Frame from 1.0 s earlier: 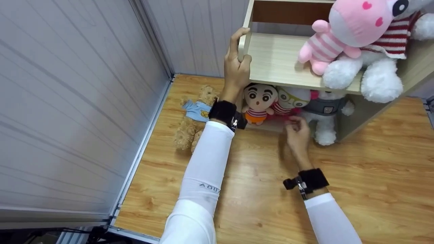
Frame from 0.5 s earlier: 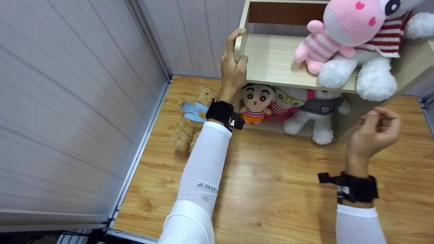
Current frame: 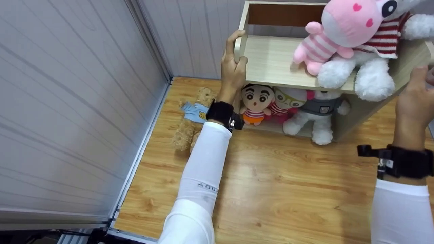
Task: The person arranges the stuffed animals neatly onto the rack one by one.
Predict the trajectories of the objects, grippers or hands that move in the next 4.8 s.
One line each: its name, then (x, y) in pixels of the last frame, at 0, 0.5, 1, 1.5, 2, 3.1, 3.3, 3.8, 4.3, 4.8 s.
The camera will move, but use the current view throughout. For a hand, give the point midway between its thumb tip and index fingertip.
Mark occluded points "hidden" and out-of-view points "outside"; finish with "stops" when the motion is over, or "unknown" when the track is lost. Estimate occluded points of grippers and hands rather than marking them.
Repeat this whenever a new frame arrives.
brown teddy bear in blue shirt: (196, 116) (196, 116) (196, 116) (196, 116) (196, 116) (196, 116) (196, 116) (196, 116) (210, 117) (208, 120)
left hand: (240, 44) (240, 44) (241, 43) (240, 44) (241, 45) (195, 76) (192, 86) (189, 98) (193, 103) (196, 112)
right hand: (419, 65) (418, 48) stops

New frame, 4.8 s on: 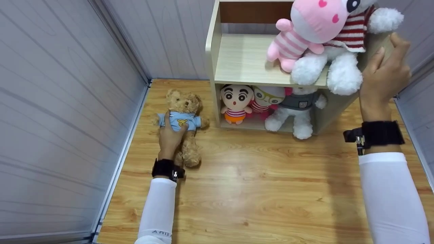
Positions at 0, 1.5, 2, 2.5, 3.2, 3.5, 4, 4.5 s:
brown teddy bear in blue shirt: (181, 125) (166, 71) (232, 31) (245, 21) (243, 20) (244, 20) (245, 23) (245, 25)
left hand: (175, 115) (139, 65) (211, 20) (231, 10) (216, 15) (213, 11) (225, 16) (223, 19)

